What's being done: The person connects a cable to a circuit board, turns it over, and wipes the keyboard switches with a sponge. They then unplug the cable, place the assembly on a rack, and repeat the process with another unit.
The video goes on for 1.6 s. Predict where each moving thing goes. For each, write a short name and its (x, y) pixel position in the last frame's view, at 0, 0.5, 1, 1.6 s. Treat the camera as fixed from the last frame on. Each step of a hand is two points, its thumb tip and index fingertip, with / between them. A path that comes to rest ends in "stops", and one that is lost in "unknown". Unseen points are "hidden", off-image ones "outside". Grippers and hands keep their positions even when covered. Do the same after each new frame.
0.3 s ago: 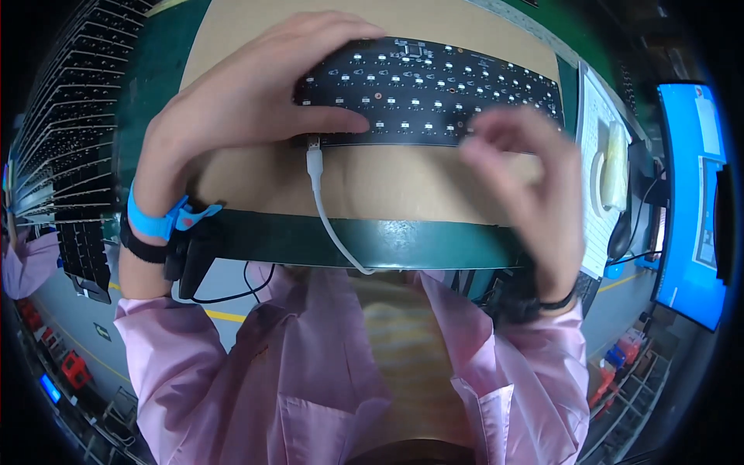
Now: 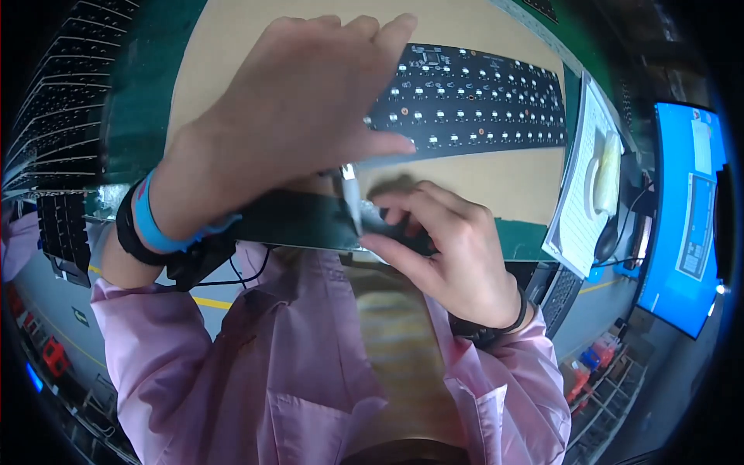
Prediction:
black keyboard circuit board: (451, 102) (422, 99) (419, 116) (409, 116)
white USB cable: (352, 198) (348, 177) (347, 176) (356, 186)
left hand: (381, 144)/(423, 33) (420, 126)/(455, 38) (415, 125)/(443, 50) (399, 122)/(414, 55)
right hand: (384, 237)/(392, 208) (343, 162)/(325, 187) (345, 167)/(326, 197) (341, 170)/(328, 204)

